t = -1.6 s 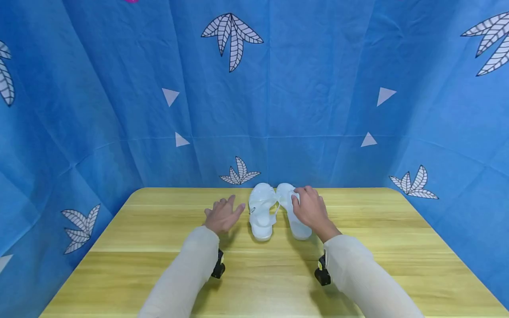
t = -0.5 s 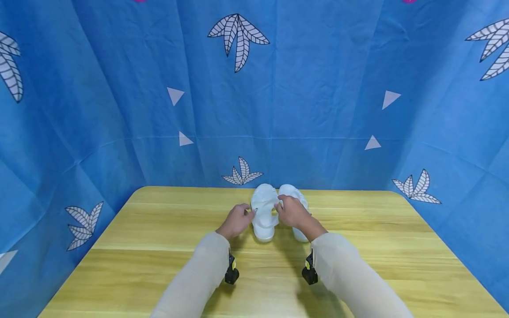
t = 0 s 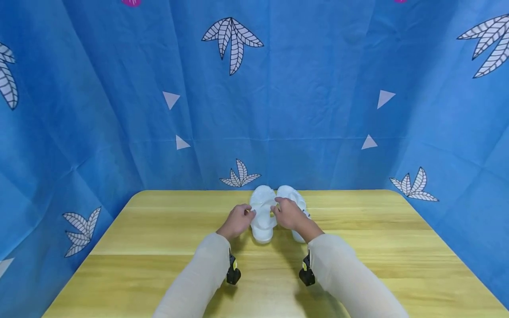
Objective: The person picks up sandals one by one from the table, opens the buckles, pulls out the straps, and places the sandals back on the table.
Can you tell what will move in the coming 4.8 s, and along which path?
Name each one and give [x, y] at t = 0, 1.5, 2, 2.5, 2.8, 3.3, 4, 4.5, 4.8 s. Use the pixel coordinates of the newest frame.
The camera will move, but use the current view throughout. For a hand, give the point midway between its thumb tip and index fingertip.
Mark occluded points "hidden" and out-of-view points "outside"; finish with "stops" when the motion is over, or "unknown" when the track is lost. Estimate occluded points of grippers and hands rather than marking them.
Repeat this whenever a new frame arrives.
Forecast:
white sandal: [263, 214] [262, 214] [261, 217] [260, 225] [261, 234] [263, 253] [268, 274] stops
left hand: [256, 208] [255, 214] [254, 216] [253, 226] [254, 237] [255, 256] [261, 284] [262, 288] [261, 282]
right hand: [274, 201] [274, 199] [273, 201] [271, 208] [272, 217] [275, 234] [282, 260] [282, 263] [278, 262]

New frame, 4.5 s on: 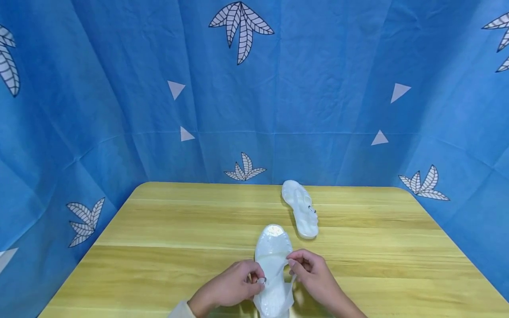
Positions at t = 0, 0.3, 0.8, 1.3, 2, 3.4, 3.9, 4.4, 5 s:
left hand: [267, 284] [265, 278] [257, 280] [258, 284] [257, 287] [258, 283] stops
right hand: [288, 260] [283, 258] [272, 261] [264, 270] [265, 279] stops

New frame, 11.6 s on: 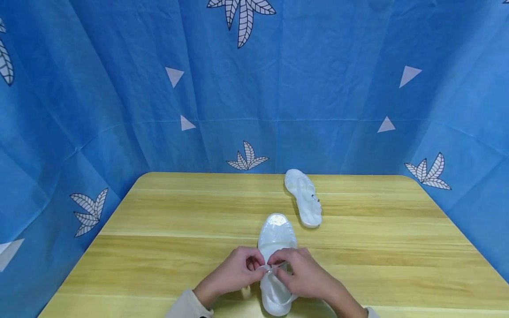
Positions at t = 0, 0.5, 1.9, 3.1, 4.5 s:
left hand: [268, 270] [271, 273] [270, 270] [269, 269] [266, 281]
right hand: [274, 266] [272, 266] [275, 267] [278, 262] [289, 261]

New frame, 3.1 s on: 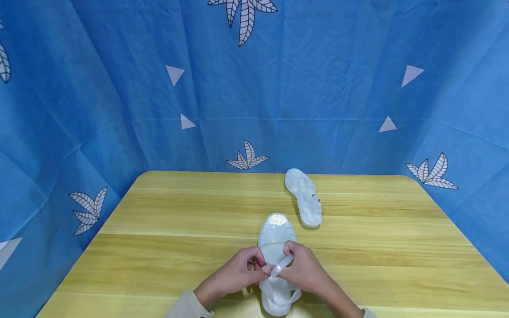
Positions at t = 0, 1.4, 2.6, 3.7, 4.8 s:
white sandal: [277, 261] [276, 263] [273, 258] [267, 237] [261, 217]
left hand: [269, 269] [266, 282] [264, 280] [263, 255] [259, 231]
right hand: [279, 262] [289, 261] [281, 285] [271, 258] [267, 233]

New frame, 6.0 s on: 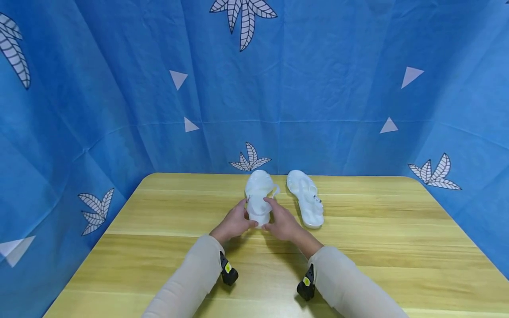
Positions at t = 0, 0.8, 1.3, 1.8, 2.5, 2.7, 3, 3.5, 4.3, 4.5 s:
white sandal: [306, 199] [306, 199] [306, 199] [306, 199] [306, 199] [306, 199] [306, 198] [303, 205] [299, 219] [299, 223]
left hand: [258, 209] [255, 208] [277, 205] [294, 205] [300, 200] [302, 199] [303, 196] [299, 199] [295, 213] [294, 218]
right hand: [265, 211] [268, 208] [287, 204] [303, 191] [318, 196] [317, 197] [316, 198] [312, 205] [309, 223] [309, 228]

